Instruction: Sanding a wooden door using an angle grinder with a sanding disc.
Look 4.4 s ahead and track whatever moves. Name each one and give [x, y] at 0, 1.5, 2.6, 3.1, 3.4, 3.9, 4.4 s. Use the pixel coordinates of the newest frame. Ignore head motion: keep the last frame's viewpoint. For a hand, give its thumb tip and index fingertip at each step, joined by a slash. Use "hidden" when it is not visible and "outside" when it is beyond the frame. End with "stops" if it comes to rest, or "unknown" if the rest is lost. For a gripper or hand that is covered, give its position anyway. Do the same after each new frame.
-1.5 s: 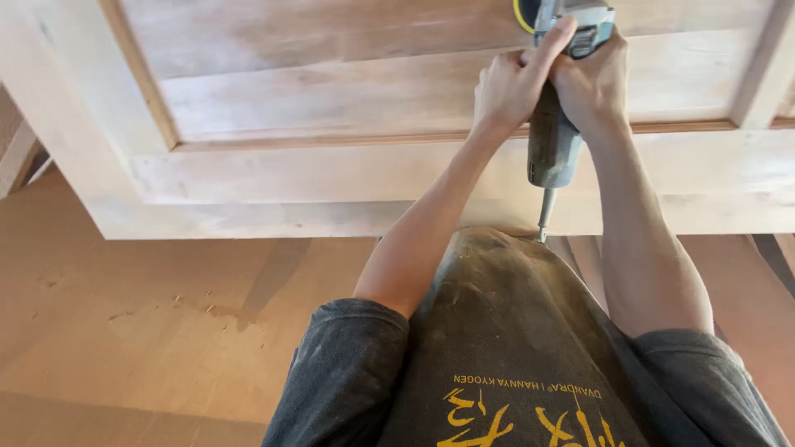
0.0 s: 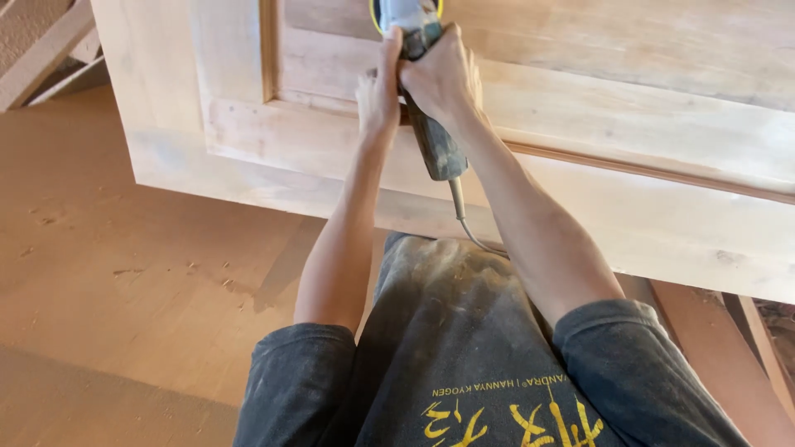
angle grinder with yellow-rimmed sanding disc: [422, 68] outside [397, 65] [316, 68] [326, 80] [521, 116] outside
left hand: [397, 42]/[414, 83] outside [367, 28]/[387, 82] [265, 43]/[318, 92] [282, 51]/[326, 93] [529, 85]/[506, 136] outside/[780, 209]
right hand: [399, 60]/[434, 53] outside [370, 49]/[410, 44] [291, 68]/[328, 49] [293, 82]/[332, 68] [498, 108]/[527, 105] [772, 166]/[771, 174]

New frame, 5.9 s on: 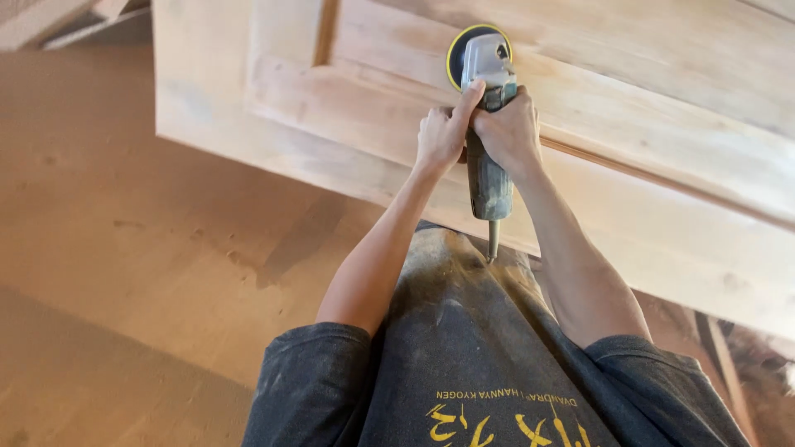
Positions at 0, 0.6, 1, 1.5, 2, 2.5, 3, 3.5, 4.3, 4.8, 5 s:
angle grinder with yellow-rimmed sanding disc: [488, 118] [380, 88] [540, 133] [775, 283] outside outside outside outside outside outside outside
left hand: [482, 86]/[471, 134] [346, 58]/[371, 107] [504, 147]/[511, 169] [622, 288]/[607, 270] [712, 354]/[681, 343] outside/[719, 286] outside outside outside outside/[788, 308] outside/[790, 293]
right hand: [464, 108]/[494, 105] [357, 80]/[371, 84] [513, 116]/[545, 118] [792, 262]/[775, 269] outside outside outside outside outside outside outside

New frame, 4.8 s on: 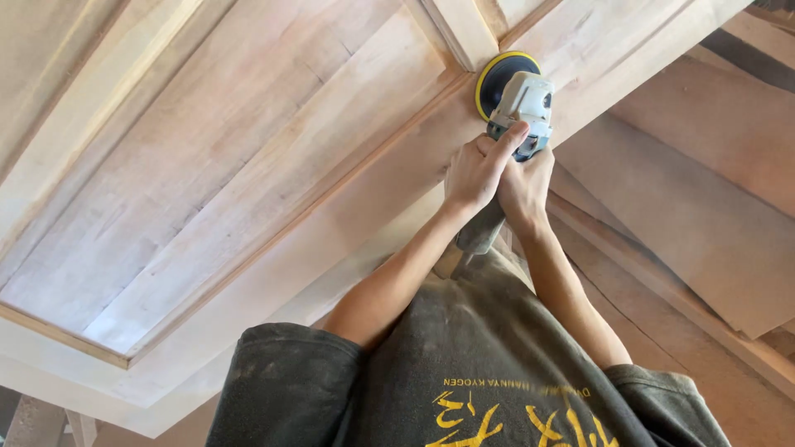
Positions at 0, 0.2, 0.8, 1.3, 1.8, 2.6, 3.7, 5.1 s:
angle grinder with yellow-rimmed sanding disc: [507, 151] [501, 140] [504, 168] [552, 127] [424, 216] outside [461, 183] outside
left hand: [538, 129]/[513, 157] [528, 115]/[504, 142] [535, 149]/[511, 171] [567, 105]/[570, 134] [406, 219]/[431, 206] outside/[739, 16] [437, 198]/[466, 170] outside
right hand: [487, 134]/[500, 150] [480, 117]/[497, 129] [464, 144]/[482, 153] [536, 115]/[544, 111] [410, 238]/[426, 191] [704, 5]/outside [462, 203]/[453, 162] outside

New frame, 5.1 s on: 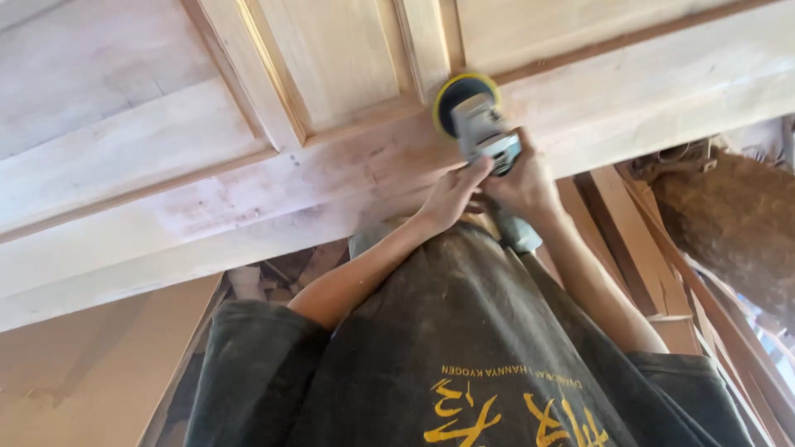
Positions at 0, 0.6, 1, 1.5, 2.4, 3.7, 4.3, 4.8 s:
angle grinder with yellow-rimmed sanding disc: [494, 161] [549, 151] [603, 140] [585, 158] [565, 168] [591, 172] [593, 169] [653, 164]
left hand: [496, 162]/[488, 170] [571, 148]/[560, 157] [607, 145]/[599, 171] [595, 155]/[577, 177] [584, 164]/[570, 178] [618, 165]/[589, 166] [623, 164]/[587, 171] [684, 150]/[652, 159]
right hand: [467, 171]/[494, 137] [528, 172]/[546, 130] [578, 156]/[600, 124] [568, 163]/[580, 143] [548, 171]/[550, 148] [581, 160]/[607, 151] [572, 155]/[602, 162] [648, 141]/[674, 130]

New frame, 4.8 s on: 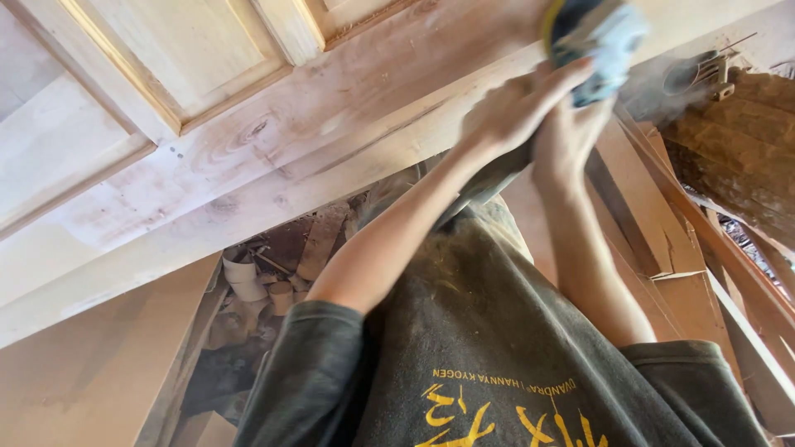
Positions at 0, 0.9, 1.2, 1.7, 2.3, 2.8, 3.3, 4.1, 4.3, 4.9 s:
angle grinder with yellow-rimmed sanding disc: [559, 99] [517, 77] [426, 134] [453, 135] [417, 131] [392, 114] outside outside [617, 65] [653, 38]
left hand: [574, 75]/[569, 93] [538, 52]/[515, 78] [429, 118]/[421, 136] [467, 117]/[462, 129] [403, 115]/[436, 105] [409, 104]/[423, 105] outside outside/[720, 19] [675, 36]/[598, 78] outside/[635, 36]
right hand: [546, 70]/[581, 50] [480, 77]/[535, 54] [387, 128]/[435, 116] [418, 123]/[462, 100] [386, 125]/[423, 83] [352, 116]/[402, 92] outside outside [577, 50]/[616, 43] outside/[668, 2]

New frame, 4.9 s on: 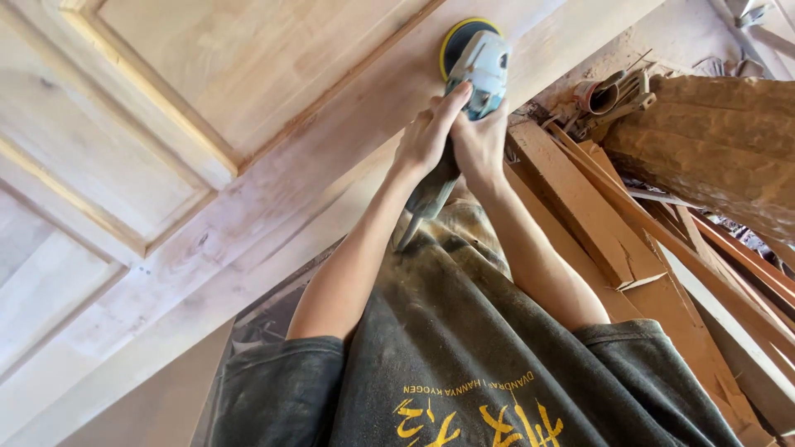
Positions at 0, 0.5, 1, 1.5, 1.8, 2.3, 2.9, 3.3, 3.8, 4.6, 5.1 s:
angle grinder with yellow-rimmed sanding disc: [462, 118] outside outside outside outside outside [273, 11] [178, 49] [149, 58] outside outside
left hand: [483, 89]/[464, 113] outside outside outside outside outside outside/[297, 1] [105, 45]/[163, 22] [66, 49]/[120, 18] outside outside
right hand: [435, 90]/[470, 89] outside outside outside outside outside [259, 37]/outside [160, 66]/outside [140, 68]/[129, 8] outside outside

